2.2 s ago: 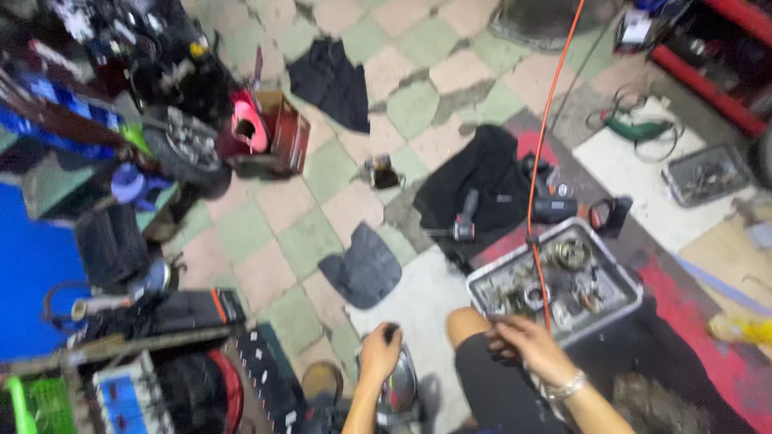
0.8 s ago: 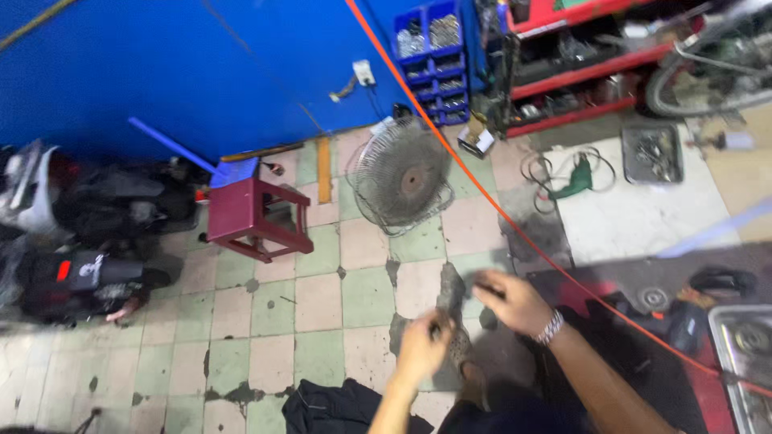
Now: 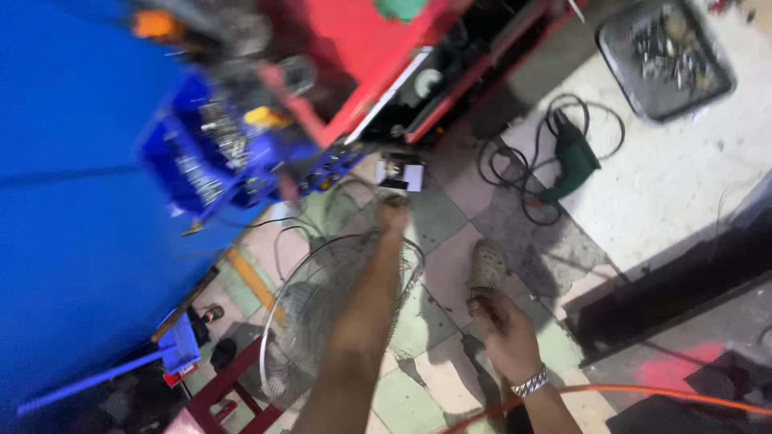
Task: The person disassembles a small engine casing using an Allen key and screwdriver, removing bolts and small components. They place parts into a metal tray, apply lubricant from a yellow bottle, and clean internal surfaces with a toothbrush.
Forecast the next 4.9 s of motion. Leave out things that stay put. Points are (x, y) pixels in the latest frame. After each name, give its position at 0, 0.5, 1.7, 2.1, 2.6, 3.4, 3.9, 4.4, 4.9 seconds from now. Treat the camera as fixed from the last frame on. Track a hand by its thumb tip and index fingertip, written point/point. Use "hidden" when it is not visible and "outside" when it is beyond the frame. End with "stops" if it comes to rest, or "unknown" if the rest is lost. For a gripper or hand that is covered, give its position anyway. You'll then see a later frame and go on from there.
left hand: (414, 195)/(405, 193) (340, 211)/(338, 208) outside outside outside unknown
right hand: (477, 311)/(474, 299) (458, 313)/(461, 302) outside outside outside unknown

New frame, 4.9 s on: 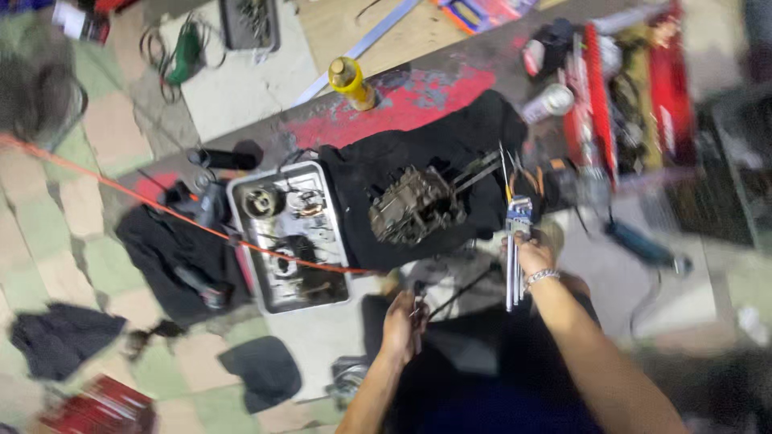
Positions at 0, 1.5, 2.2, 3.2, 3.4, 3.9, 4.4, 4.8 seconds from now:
Allen key set in blue holder: (516, 251) (500, 155) stops
long silver Allen key: (417, 323) hidden (419, 264) (412, 255) (412, 255) (414, 257) (425, 262) (429, 264)
left hand: (411, 291)/(421, 295) (506, 292)/(503, 283) (420, 273)/(416, 274) (411, 262)/(407, 262) (413, 260)/(408, 261) (416, 257)/(415, 257) (419, 267)/(415, 263) (427, 264)/(409, 259)
right hand: (516, 231)/(512, 232) (469, 269)/(465, 263) (423, 255)/(422, 260) (414, 246)/(415, 250) (414, 246)/(416, 252) (413, 252)/(415, 252) (427, 262)/(426, 262) (442, 262)/(442, 266)

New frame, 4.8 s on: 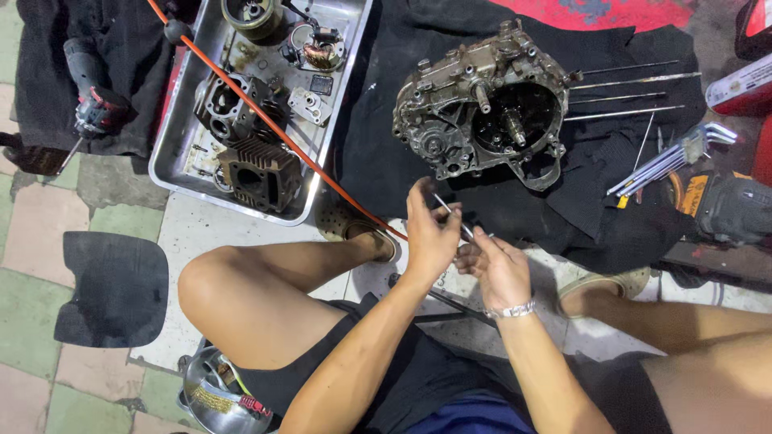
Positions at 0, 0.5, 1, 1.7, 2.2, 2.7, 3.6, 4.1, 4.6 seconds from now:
long silver Allen key: (454, 216) (458, 209) (455, 211) (457, 221) (458, 227) (458, 227) (420, 198) (430, 199) (436, 193)
left hand: (454, 210)/(429, 177) (461, 194)/(461, 196) (459, 188)/(460, 196) (456, 189)/(458, 204) (455, 193)/(456, 205) (454, 196)/(458, 203) (400, 194)/(398, 196) (421, 206)/(419, 209) (432, 199)/(425, 196)
right hand: (479, 231)/(471, 239) (471, 232)/(459, 240) (465, 229)/(457, 254) (461, 220)/(474, 254) (461, 228)/(474, 263) (459, 229)/(476, 265) (454, 187)/(437, 192) (450, 181)/(440, 194) (453, 188)/(438, 199)

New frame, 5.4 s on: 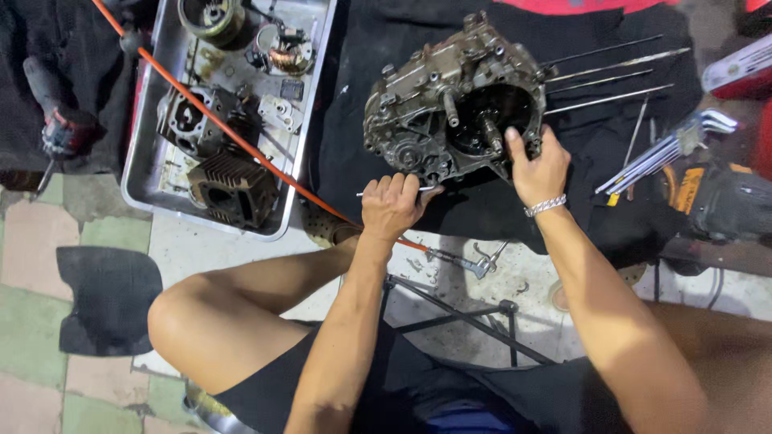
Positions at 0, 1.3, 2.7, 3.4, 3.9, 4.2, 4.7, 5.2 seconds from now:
long silver Allen key: (398, 192) (421, 245) (409, 220) (403, 224) (408, 221) (401, 225) (403, 235) (399, 218)
metal engine casing with long studs: (457, 102) (460, 127) stops
left hand: (441, 187)/(410, 193) (426, 264)/(424, 249) (400, 224)/(392, 240) (382, 280)/(407, 240) (428, 260)/(413, 253) (387, 230)/(394, 218) (410, 255)/(402, 242) (357, 204)/(361, 208)
right hand: (511, 135)/(525, 138) (442, 227)/(424, 227) (416, 207)/(403, 203) (409, 211)/(401, 213) (413, 209)/(407, 213) (414, 210)/(402, 209) (410, 204)/(404, 211) (409, 201)/(400, 206)

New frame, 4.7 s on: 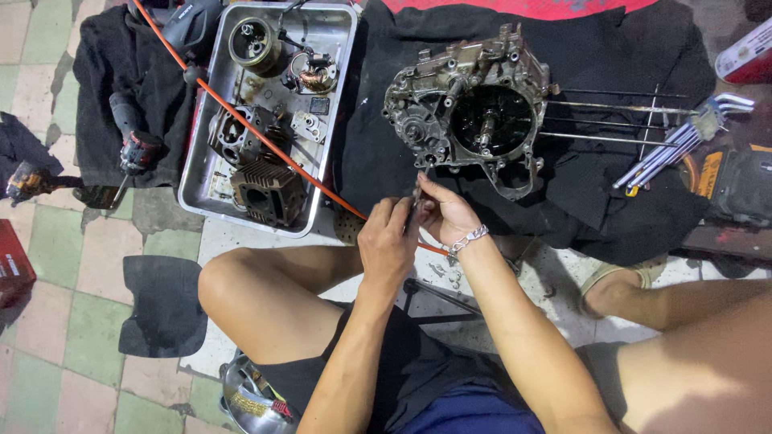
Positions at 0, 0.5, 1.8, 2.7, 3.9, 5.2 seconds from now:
left hand: (418, 207)/(409, 191) (374, 164)/(379, 174) (423, 169)/(426, 180) (424, 170)/(424, 180) (426, 160)/(429, 174) (420, 169)/(419, 181)
right hand: (425, 176)/(420, 183) (424, 175)/(416, 180) (417, 189)/(410, 192) (422, 194)/(412, 195) (423, 188)/(421, 198) (417, 198)/(405, 196)

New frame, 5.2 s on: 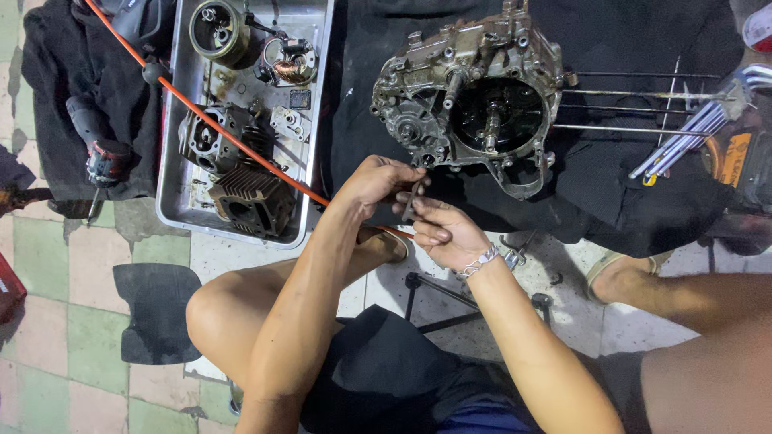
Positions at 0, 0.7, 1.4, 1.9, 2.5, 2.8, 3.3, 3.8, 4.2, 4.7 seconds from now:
long silver Allen key: (411, 199) (411, 198) (410, 200) (403, 208) (433, 201) (444, 198) (450, 207) (479, 201) (494, 201) (487, 198)
small black bolt: hidden hidden hidden hidden (384, 162) (392, 162) (393, 167) (395, 172) stops
left hand: (422, 169)/(421, 182) (424, 155)/(424, 174) (422, 164)/(426, 175) (411, 172)/(420, 175) (383, 166)/(376, 165) (406, 163)/(398, 158) (436, 160)/(428, 155) (410, 188)/(401, 180) (467, 226)/(462, 218) (477, 253)/(471, 236)
right hand: (422, 203)/(408, 203) (414, 204)/(405, 209) (408, 209)/(404, 217) (397, 220)/(399, 224) (436, 212)/(443, 209) (449, 213)/(452, 214) (450, 220)/(454, 223) (495, 212)/(497, 203) (521, 207)/(521, 201) (675, 128)/(693, 118)

